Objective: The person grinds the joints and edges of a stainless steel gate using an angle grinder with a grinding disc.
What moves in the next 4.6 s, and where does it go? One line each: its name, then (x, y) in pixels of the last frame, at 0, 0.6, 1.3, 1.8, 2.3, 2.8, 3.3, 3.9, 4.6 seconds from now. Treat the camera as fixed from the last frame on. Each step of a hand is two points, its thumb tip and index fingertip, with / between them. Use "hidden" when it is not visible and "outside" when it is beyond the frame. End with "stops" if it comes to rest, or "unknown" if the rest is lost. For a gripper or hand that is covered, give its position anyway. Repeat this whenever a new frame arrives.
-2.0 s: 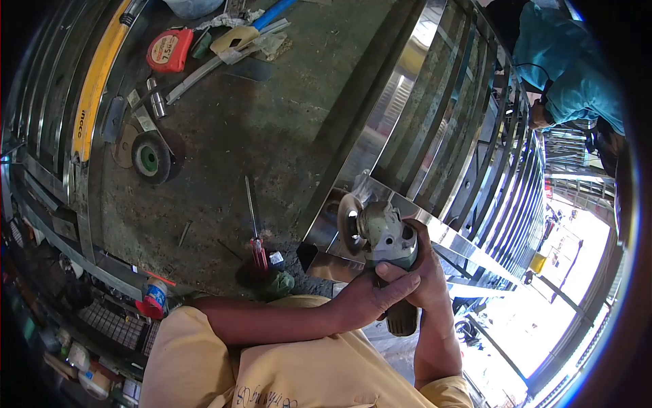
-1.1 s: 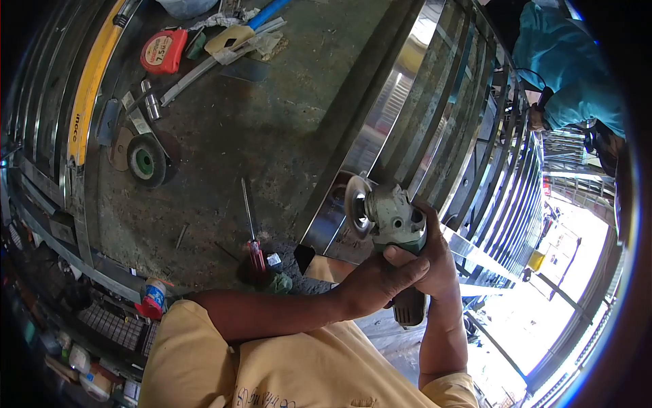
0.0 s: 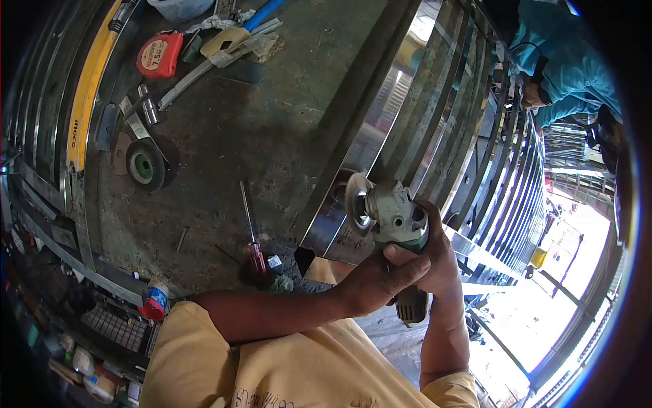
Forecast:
green and silver angle grinder: (397, 227) (398, 229) (395, 236) (390, 245) (391, 244) (388, 259) (396, 241) (389, 249) (388, 250)
left hand: (426, 261)/(419, 266) (425, 264)/(418, 266) (420, 271)/(414, 274) (418, 283)/(411, 274) (417, 280)/(413, 273) (410, 293)/(407, 290) (421, 274)/(415, 277) (417, 286)/(408, 286) (414, 286)/(411, 283)
right hand: (384, 253)/(413, 204) (386, 255)/(414, 205) (383, 260)/(412, 209) (377, 269)/(403, 217) (379, 270)/(403, 219) (369, 287)/(401, 234) (381, 267)/(410, 215) (374, 276)/(406, 224) (374, 278)/(405, 227)

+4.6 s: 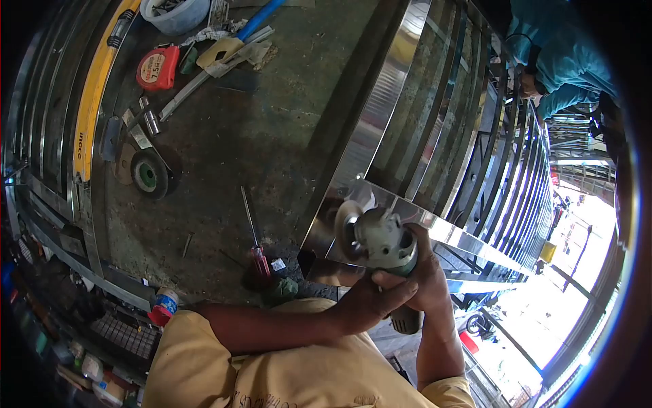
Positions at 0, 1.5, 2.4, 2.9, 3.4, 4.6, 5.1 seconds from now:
green and silver angle grinder: (387, 250) (407, 205) (403, 198) stops
left hand: (414, 285)/(412, 282) (429, 248)/(455, 242) (426, 241)/(452, 230) (431, 237)/(450, 230) (428, 239)/(449, 232) (425, 244)/(449, 231) (425, 247)/(448, 236)
right hand: (373, 278)/(404, 226) (414, 239)/(426, 175) (407, 232)/(419, 173) (401, 232)/(418, 171) (400, 233)/(417, 171) (397, 231)/(412, 166) (401, 236)/(413, 169)

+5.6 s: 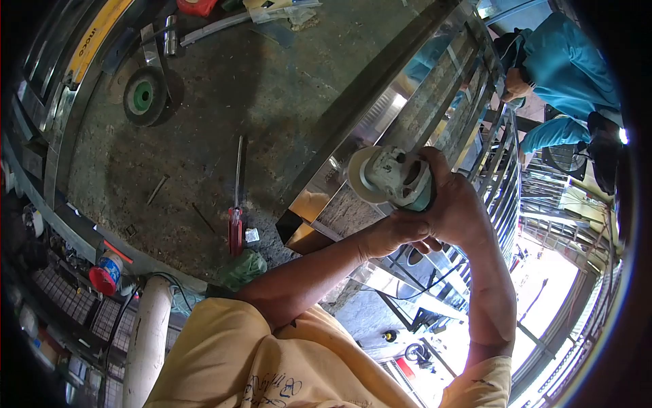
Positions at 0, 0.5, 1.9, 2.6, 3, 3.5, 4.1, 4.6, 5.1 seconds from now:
green and silver angle grinder: (404, 182) (405, 189) (396, 198) (385, 208) (393, 198) (391, 196) (393, 199) (396, 199) (399, 199)
left hand: (428, 230)/(442, 229) (428, 238)/(442, 236) (424, 254)/(441, 241) (425, 263)/(438, 250) (426, 259)/(438, 246) (426, 254)/(440, 243) (426, 259)/(439, 246) (427, 255)/(438, 244) (432, 255)/(438, 252)
right hand: (401, 216)/(424, 156) (404, 226)/(424, 165) (403, 236)/(414, 170) (396, 239)/(399, 175) (399, 234)/(410, 169) (398, 229)/(410, 168) (400, 235)/(408, 167) (402, 233)/(411, 169) (405, 235)/(420, 174)

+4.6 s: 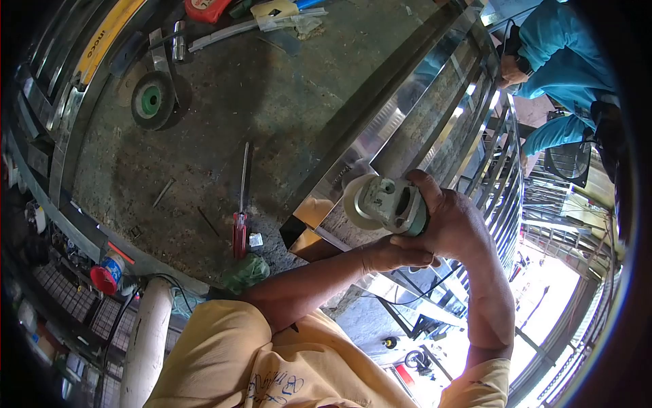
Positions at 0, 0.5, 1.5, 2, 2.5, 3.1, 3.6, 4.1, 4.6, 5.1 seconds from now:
green and silver angle grinder: (397, 207) (401, 207) (404, 204) (405, 196) (404, 202) (400, 213) (396, 207) (400, 193) (406, 264) (379, 250)
left hand: (427, 262)/(439, 251) (431, 262)/(438, 259) (429, 261)/(437, 259) (432, 251)/(441, 251) (430, 258)/(437, 257) (430, 271)/(437, 266) (428, 269)/(437, 260) (426, 254)/(443, 245) (402, 319)/(398, 316) (389, 296)/(385, 307)
right hand: (403, 241)/(412, 178) (406, 242)/(421, 183) (401, 240)/(420, 178) (406, 232)/(427, 177) (403, 241)/(424, 181) (402, 247)/(420, 189) (399, 243)/(417, 181) (406, 230)/(429, 171) (391, 297)/(433, 253) (360, 278)/(405, 231)

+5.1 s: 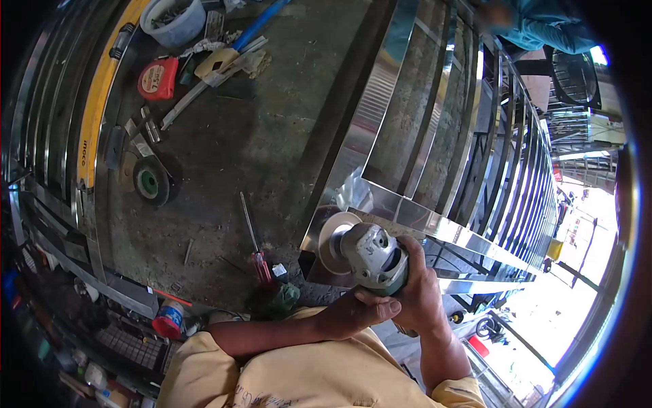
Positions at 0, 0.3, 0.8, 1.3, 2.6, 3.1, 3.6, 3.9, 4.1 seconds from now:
green and silver angle grinder: (378, 263) (375, 252) (378, 246) (380, 244) (386, 240) (382, 239) (380, 249) (380, 252) (381, 244)
left hand: (395, 305)/(398, 313) (394, 295)/(400, 302) (398, 279)/(402, 287) (400, 285)/(395, 295) (403, 282)/(397, 273) (404, 283)/(401, 272) (403, 303)/(395, 303) (403, 293)/(405, 293) (405, 289)/(407, 287)
right hand: (359, 296)/(402, 238) (356, 283)/(397, 225) (358, 273)/(395, 222) (362, 268)/(397, 222) (370, 264)/(401, 222) (367, 265)/(399, 220) (363, 279)/(396, 226) (365, 283)/(396, 228) (366, 274)/(398, 221)

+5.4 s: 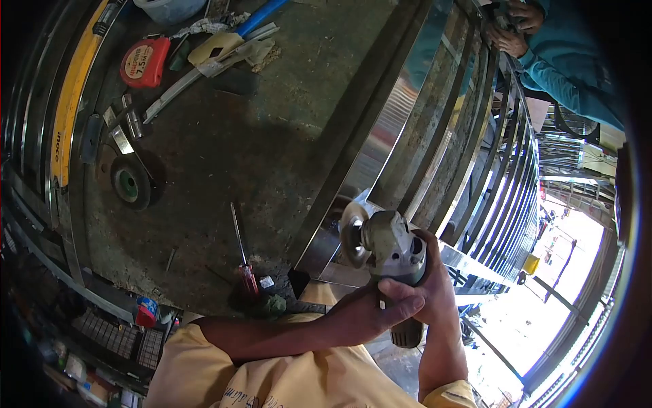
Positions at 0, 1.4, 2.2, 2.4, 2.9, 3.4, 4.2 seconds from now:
green and silver angle grinder: (395, 255) (391, 267) (400, 249) (386, 271) (386, 267) (383, 272) (444, 377)
left hand: (417, 300)/(409, 285) (413, 313)/(404, 301) (421, 301)/(403, 292) (410, 317)/(398, 306) (412, 311)/(402, 300) (408, 312)/(403, 312) (396, 404)/(401, 374)
right hand: (380, 287)/(412, 233) (376, 295)/(407, 245) (385, 282)/(415, 231) (371, 302)/(405, 244) (371, 301)/(404, 242) (372, 305)/(403, 244) outside/(452, 364)

